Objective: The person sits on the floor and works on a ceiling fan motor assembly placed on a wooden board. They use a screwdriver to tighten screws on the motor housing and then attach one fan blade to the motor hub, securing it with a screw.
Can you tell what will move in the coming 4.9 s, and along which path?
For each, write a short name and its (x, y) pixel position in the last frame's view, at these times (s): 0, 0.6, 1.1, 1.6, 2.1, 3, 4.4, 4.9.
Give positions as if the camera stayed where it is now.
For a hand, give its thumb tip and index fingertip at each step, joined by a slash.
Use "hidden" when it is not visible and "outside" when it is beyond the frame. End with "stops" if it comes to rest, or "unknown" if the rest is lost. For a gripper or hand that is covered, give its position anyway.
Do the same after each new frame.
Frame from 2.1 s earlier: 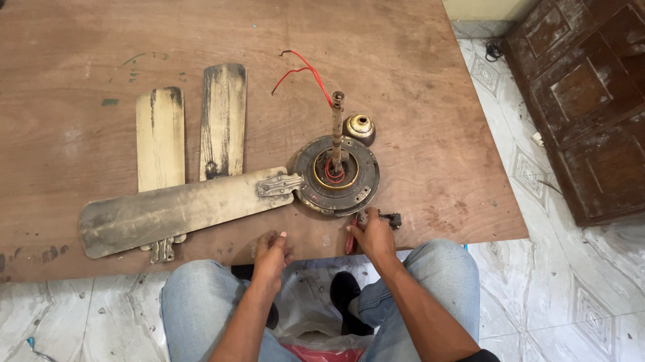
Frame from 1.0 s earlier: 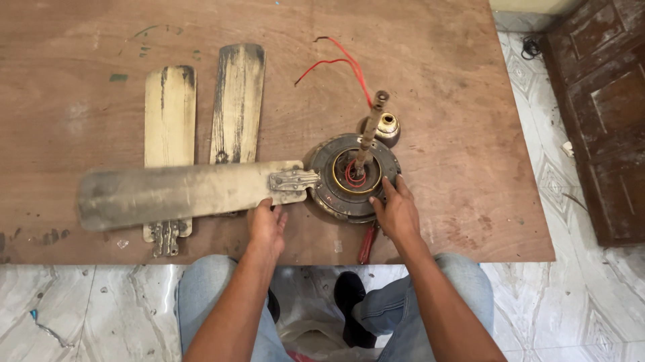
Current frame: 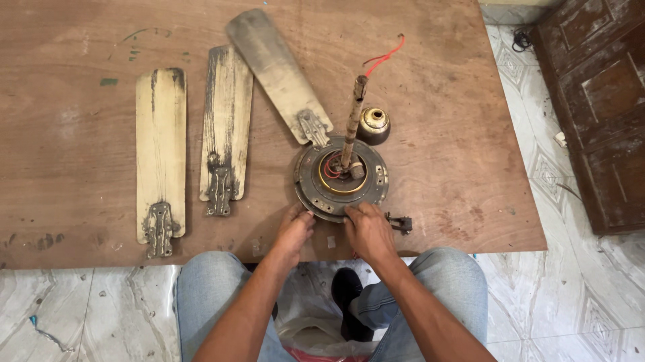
brown and gold canopy cup: (373, 126) (373, 126) (418, 150) (426, 152) stops
small black metal shackle bracket: (400, 224) (400, 224) (400, 224) (400, 224) (400, 224) (400, 224) (400, 224) (382, 227)
left hand: (310, 213)/(304, 204) (302, 206)/(294, 199) (301, 208)/(292, 197) (301, 207)/(292, 200) (302, 210)/(284, 199) (306, 210)/(295, 194) (311, 219)/(294, 196) (310, 237)/(301, 224)
right hand: (347, 221)/(346, 207) (349, 218)/(363, 200) (334, 231)/(340, 210) (333, 230)/(336, 210) (367, 220)/(362, 206) (374, 215)/(371, 195) (387, 215)/(392, 201) (377, 231)/(379, 213)

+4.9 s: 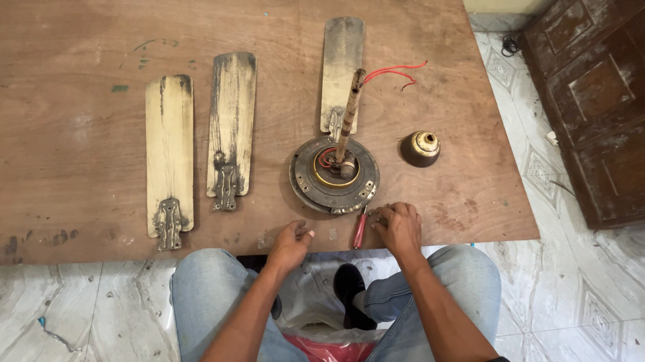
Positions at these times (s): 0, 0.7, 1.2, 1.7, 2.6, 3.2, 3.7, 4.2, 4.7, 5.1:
cream fan blade with dark streaks: (232, 129) (232, 129) (232, 129) (232, 129) (232, 129) (232, 129) (232, 129) (226, 128) (251, 146) (254, 153)
red-handled screwdriver: (360, 227) (360, 227) (360, 227) (360, 227) (365, 212) (393, 211) (386, 220) stops
small black metal shackle bracket: (381, 217) hidden hidden hidden (393, 209) (402, 209) hidden hidden hidden (400, 217)
left hand: (311, 233)/(302, 221) (313, 233)/(305, 222) (311, 234)/(302, 222) (311, 233)/(303, 222) (366, 247)/(369, 226) (390, 256)/(389, 229) (334, 233)/(327, 220) (219, 204)/(217, 204) (259, 225)/(263, 223) (274, 236)/(278, 236)
right hand: (376, 226)/(378, 208) (378, 218)/(377, 209) (375, 215)/(375, 209) (369, 215)/(370, 211) (400, 218)/(403, 215) (403, 217)/(407, 215) (396, 211)/(398, 206) (386, 207)/(386, 202) (375, 219)/(375, 209) (368, 229)/(371, 216)

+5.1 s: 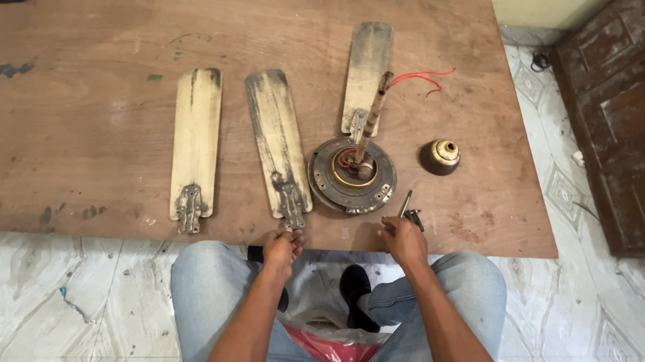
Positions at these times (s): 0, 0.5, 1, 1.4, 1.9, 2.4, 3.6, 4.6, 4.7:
cream fan blade with dark streaks: (278, 147) (283, 151) (284, 164) (293, 182) (291, 180) (221, 175) (215, 173) (207, 178) (208, 178)
left hand: (288, 229)/(292, 230) (298, 224)/(304, 224) (293, 230)/(298, 233) (328, 252)/(335, 249) (295, 228)/(311, 229) (292, 210)/(294, 200) (296, 201)/(301, 191) (301, 199)/(303, 188) (304, 195)/(304, 182)
right hand: (381, 233)/(385, 220) (360, 260)/(363, 249) (351, 252)/(345, 247) (339, 253)/(336, 244) (345, 255)/(341, 243) (357, 211)/(353, 205) (355, 202)/(351, 191) (359, 196)/(355, 189) (363, 192)/(360, 185)

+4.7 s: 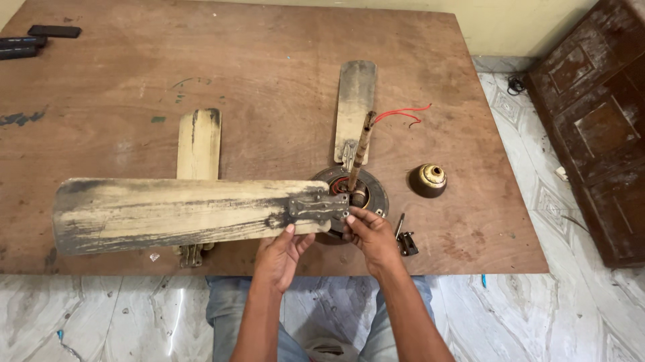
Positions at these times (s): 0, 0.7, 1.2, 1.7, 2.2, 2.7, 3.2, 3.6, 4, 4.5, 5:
cream fan blade with dark streaks: (198, 213) (199, 206) (207, 203) (204, 204) (215, 214) (203, 207) (208, 206) (209, 206) (209, 206) (207, 205) (204, 201)
left hand: (292, 225)/(292, 212) (293, 215)/(292, 199) (289, 214)/(290, 202) (273, 216)/(285, 203) (284, 223)/(286, 204) (288, 217)/(289, 206) stops
right hand: (350, 217)/(347, 210) (356, 208)/(354, 198) (356, 211)/(354, 202) (354, 216)/(353, 205) (356, 221)/(353, 210) (359, 219)/(353, 211) (362, 214)/(355, 212) (361, 213)/(355, 214) (360, 213)/(354, 214) (361, 213)/(355, 210) (361, 213)/(359, 198)

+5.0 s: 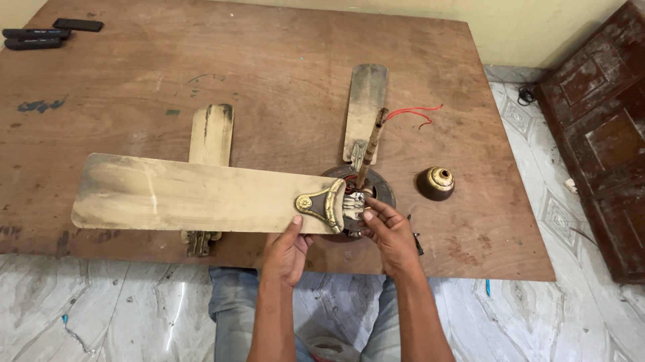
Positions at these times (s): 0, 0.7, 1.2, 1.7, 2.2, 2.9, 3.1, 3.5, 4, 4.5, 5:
cream fan blade with dark streaks: (214, 198) (219, 198) (222, 180) (220, 208) (228, 208) (213, 206) (216, 206) (227, 203) (226, 197) (231, 189) (236, 193)
left hand: (298, 217)/(300, 205) (302, 217)/(304, 203) (298, 211)/(284, 196) (281, 216)/(294, 196) (298, 213)/(293, 199) (296, 212)/(292, 199) (295, 211)/(294, 198) (269, 210)/(285, 196) (267, 209)/(284, 194) (258, 210)/(281, 185) (300, 209)/(295, 191)
right hand: (367, 214)/(364, 200) (367, 216)/(365, 208) (362, 225)/(363, 214) (369, 225)/(367, 218) (377, 220)/(368, 215) (368, 217)/(361, 216) (368, 217)/(361, 216) (365, 215)/(359, 211) (368, 218)/(363, 215) (366, 228)/(371, 222) (389, 216)/(375, 219)

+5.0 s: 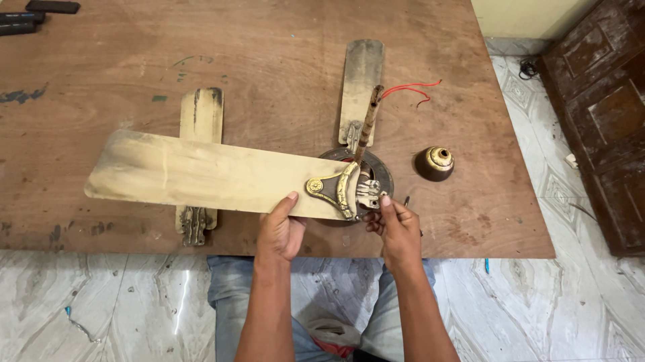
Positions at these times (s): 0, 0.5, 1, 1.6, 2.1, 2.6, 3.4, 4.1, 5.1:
cream fan blade with dark streaks: (227, 179) (223, 183) (224, 191) (222, 185) (214, 159) (204, 156) (209, 165) (186, 173) (195, 168)
left hand: (294, 194)/(288, 176) (284, 196)/(293, 190) (283, 201)/(290, 195) (284, 196)/(292, 191) (283, 180)/(291, 175) (279, 178)/(287, 171) (284, 185)/(290, 178) (243, 194)/(273, 163) (280, 184)/(282, 174)
right hand: (385, 199)/(371, 202) (370, 196)/(363, 200) (369, 201)/(360, 197) (371, 197)/(363, 191) (362, 183)/(357, 176) (357, 182)/(353, 176) (359, 189)/(354, 182) (353, 191)/(347, 183) (355, 184)/(350, 184)

